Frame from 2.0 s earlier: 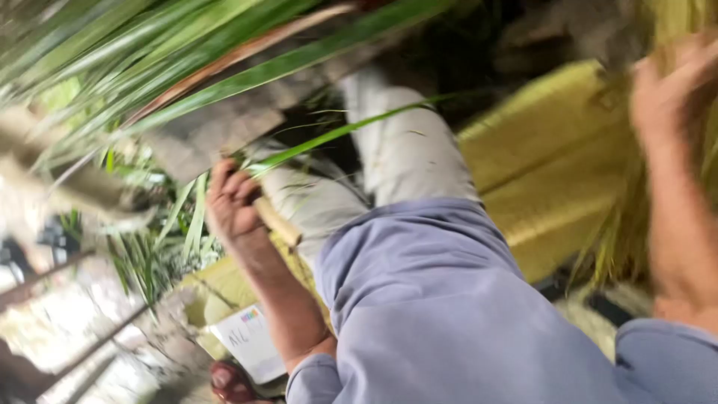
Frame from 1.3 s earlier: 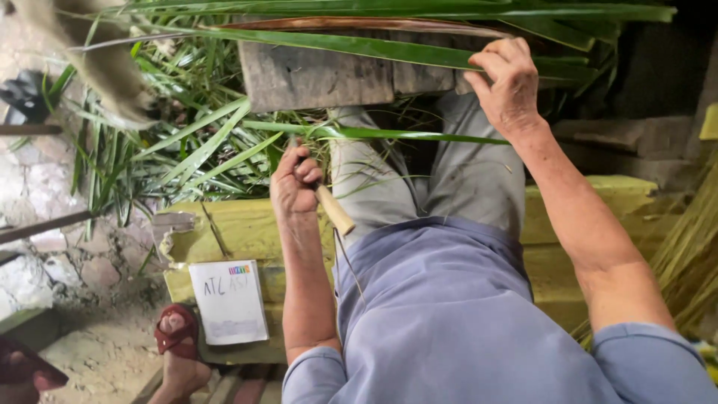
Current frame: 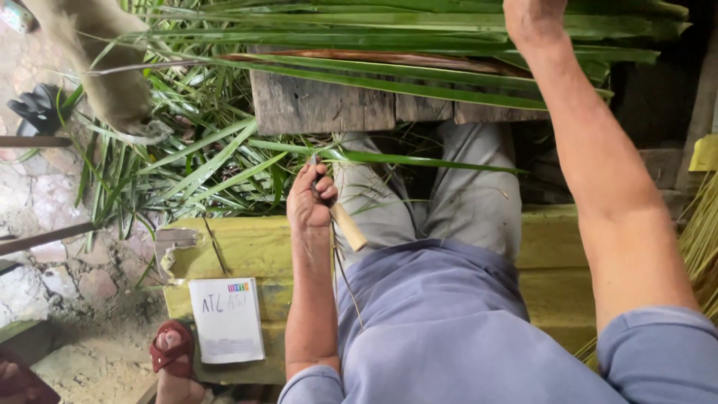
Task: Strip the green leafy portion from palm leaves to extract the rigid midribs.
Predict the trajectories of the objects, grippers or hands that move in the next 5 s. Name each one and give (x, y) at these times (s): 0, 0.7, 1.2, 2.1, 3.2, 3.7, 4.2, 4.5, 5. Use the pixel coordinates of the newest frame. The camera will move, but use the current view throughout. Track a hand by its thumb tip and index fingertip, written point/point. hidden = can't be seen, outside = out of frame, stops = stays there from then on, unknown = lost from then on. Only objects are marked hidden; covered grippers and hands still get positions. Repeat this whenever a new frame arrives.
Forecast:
knife with wooden handle: (335, 211) (336, 207) (342, 207) (344, 210) (386, 236) (383, 238) (385, 231) (377, 234) (328, 213)
palm leaf with yellow midrib: hidden hidden (383, 24) (287, 142) (302, 118) (298, 123) (307, 122) (298, 141) (296, 145)
left hand: (312, 164)/(314, 158) (312, 160)/(312, 156) (318, 159)/(319, 155) (323, 157)/(319, 150) (388, 184)/(385, 162) (389, 186)/(388, 163) (390, 179)/(381, 158) (388, 184)/(379, 166) (312, 162)/(302, 146)

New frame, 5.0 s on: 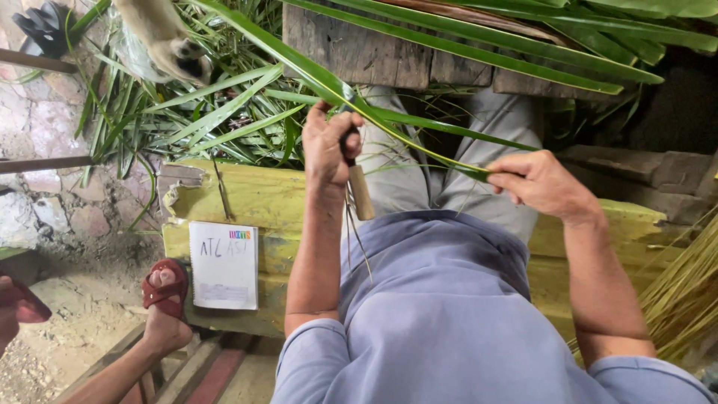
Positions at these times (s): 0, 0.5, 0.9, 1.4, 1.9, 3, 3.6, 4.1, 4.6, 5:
knife with wooden handle: (355, 168) (413, 188) (405, 186) (356, 166) (354, 176) (249, 153) (427, 173) (419, 168) (275, 161) (352, 184)
palm leaf with yellow midrib: (331, 90) (407, 125) (445, 148) (470, 161) (491, 174) (678, 99) (478, 21) (477, 5) (660, 172) (404, 34)
green leaf blade strip: hidden hidden hidden hidden hidden hidden hidden (392, 72) (243, 121) hidden
left hand: (346, 110)/(335, 93) (404, 135)/(393, 126) (401, 133)/(389, 125) (340, 118)/(329, 109) (346, 123)/(345, 96) (204, 126)/(205, 116) (460, 123)/(452, 94) (402, 84)/(399, 81) (225, 109)/(226, 122) (360, 119)/(364, 109)
right hand: (494, 183)/(484, 183) (441, 147)/(436, 131) (466, 158)/(452, 151) (535, 184)/(520, 171) (550, 189)/(537, 183) outside/(715, 171) outside (452, 70)/(444, 77) outside/(710, 127) (490, 142)/(487, 123)

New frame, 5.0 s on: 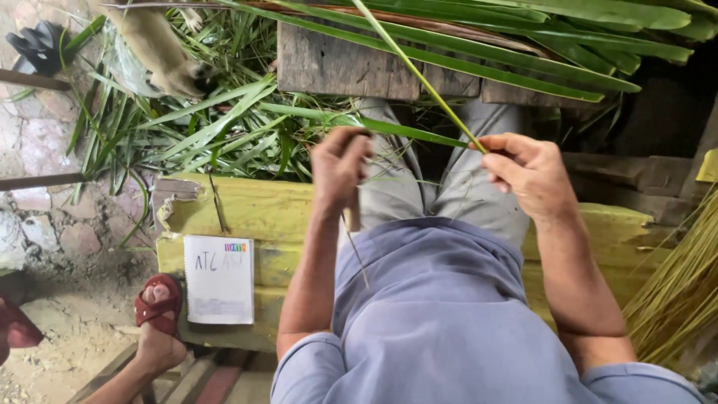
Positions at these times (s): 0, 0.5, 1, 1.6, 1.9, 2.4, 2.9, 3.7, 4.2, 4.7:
knife with wooden handle: (352, 200) (396, 172) (376, 170) (416, 225) (414, 226) (415, 220) (351, 169) (421, 227) (399, 203) (368, 179)
palm leaf with yellow midrib: (404, 58) (377, 94) (330, 77) (387, 87) (387, 89) (386, 89) (355, 102) (386, 93) (389, 106) (387, 121)
left hand: (361, 137)/(364, 127) (404, 113)/(409, 105) (375, 102)/(380, 96) (447, 179)/(460, 161) (444, 175)/(453, 160) (439, 165)/(445, 149) (338, 103)/(337, 88) (448, 173)/(452, 159) (411, 144)/(414, 128) (367, 119)/(369, 107)
right hand: (486, 160)/(483, 143) (511, 152)/(491, 156) (480, 166)/(476, 166) (477, 171)/(469, 178) (468, 169)/(464, 171) (472, 178)/(468, 180) (496, 206)/(490, 204) (472, 177)/(468, 178) (480, 196)/(479, 193) (514, 226)/(506, 226)

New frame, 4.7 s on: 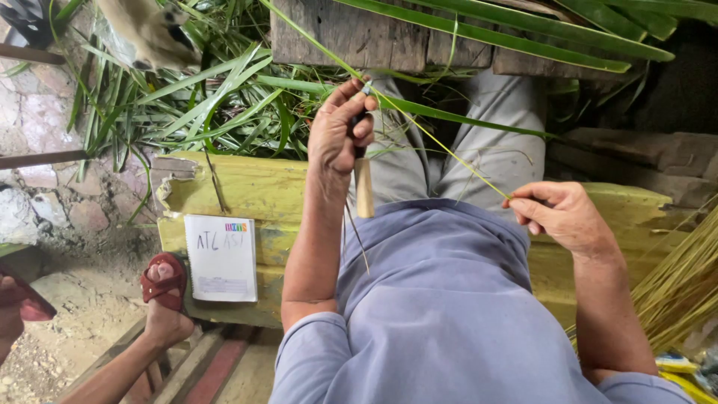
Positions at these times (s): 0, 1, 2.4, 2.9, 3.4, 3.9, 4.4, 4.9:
knife with wooden handle: (362, 159) (402, 187) (412, 194) (375, 163) (323, 102) (390, 173) (423, 191) (391, 166)
palm leaf with yellow midrib: (381, 97) (380, 65) (377, 67) (373, 81) (399, 44) (403, 39) (386, 62) (389, 84)
left hand: (360, 94)/(361, 81) (419, 126)/(421, 105) (425, 134)/(428, 116) (378, 100)/(377, 81) (311, 52)/(292, 38) (415, 96)/(414, 63) (439, 131)/(442, 114) (391, 103)/(395, 85)
right hand: (517, 206)/(508, 205) (464, 149)/(465, 142) (474, 156)/(467, 154) (487, 173)/(482, 170) (484, 134)/(479, 134) (480, 133)/(476, 131) (480, 149)/(477, 144) (500, 189)/(492, 190)

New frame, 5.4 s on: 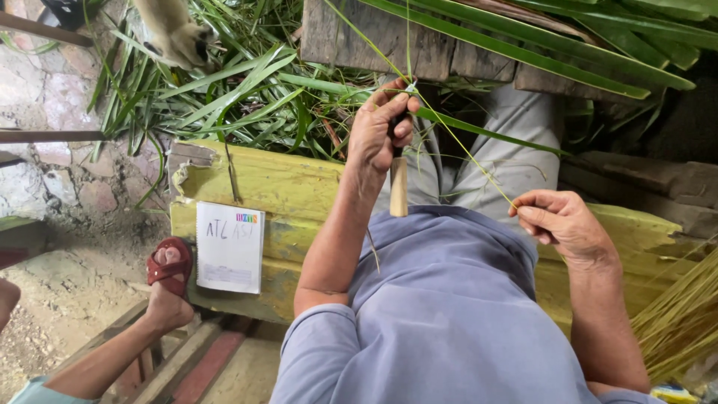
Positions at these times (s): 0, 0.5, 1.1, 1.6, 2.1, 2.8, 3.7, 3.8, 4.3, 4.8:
knife with wooden handle: (399, 157) (403, 155) (398, 152) (350, 115) (427, 200) (375, 145) (331, 120) (329, 117) (373, 155) (433, 207)
palm leaf with yellow midrib: (413, 90) (427, 93) (419, 91) (441, 101) (401, 73) (418, 129) (428, 153) (429, 154) (479, 144) (443, 89)
left hand: (402, 96)/(403, 81) (410, 97)/(413, 79) (398, 87)/(402, 69) (328, 55)/(334, 48) (444, 141)/(448, 125) (359, 89)/(358, 78) (304, 66)/(302, 54) (300, 63)/(299, 52) (253, 73)/(203, 49) (461, 150)/(467, 132)
right hand: (523, 212)/(513, 212) (530, 206)/(521, 206) (520, 216)/(511, 218) (548, 214)/(539, 215) (495, 168)/(488, 163) (521, 222)/(513, 210) (544, 247)/(535, 237) (541, 249)/(533, 239) (573, 236)/(563, 230) (511, 189)/(504, 183)

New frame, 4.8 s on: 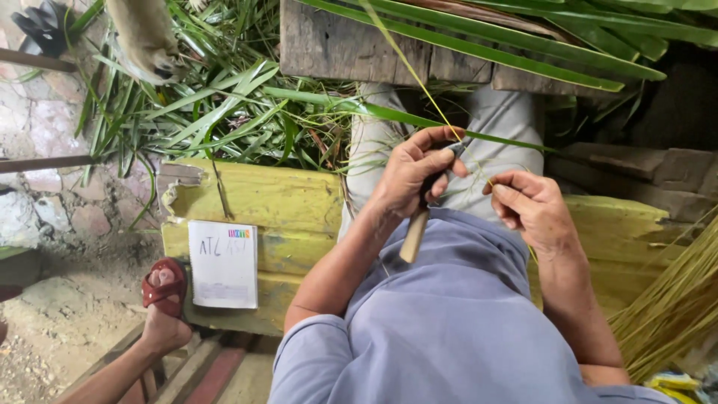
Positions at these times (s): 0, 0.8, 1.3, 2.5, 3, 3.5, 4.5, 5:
knife with wooden handle: (422, 209) (406, 187) (381, 160) (353, 173) (400, 176) (390, 171) (415, 203) (407, 183)
palm leaf with yellow midrib: (426, 92) (413, 102) (431, 133) (630, 70) (502, 137) (473, 156) (456, 145) (461, 158)
left hand: (446, 151)/(451, 133) (417, 125)/(423, 108) (367, 94)/(369, 78) (337, 100)/(339, 78) (400, 117)/(407, 96) (388, 110)/(391, 98) (437, 146)/(443, 129) (414, 120)/(417, 103)
right hand: (499, 187)/(492, 181) (508, 203)/(499, 202) (542, 229)/(534, 220) outside (562, 167)/(566, 161) (489, 219)/(482, 216) (467, 155)/(464, 149) (470, 168)/(465, 163)

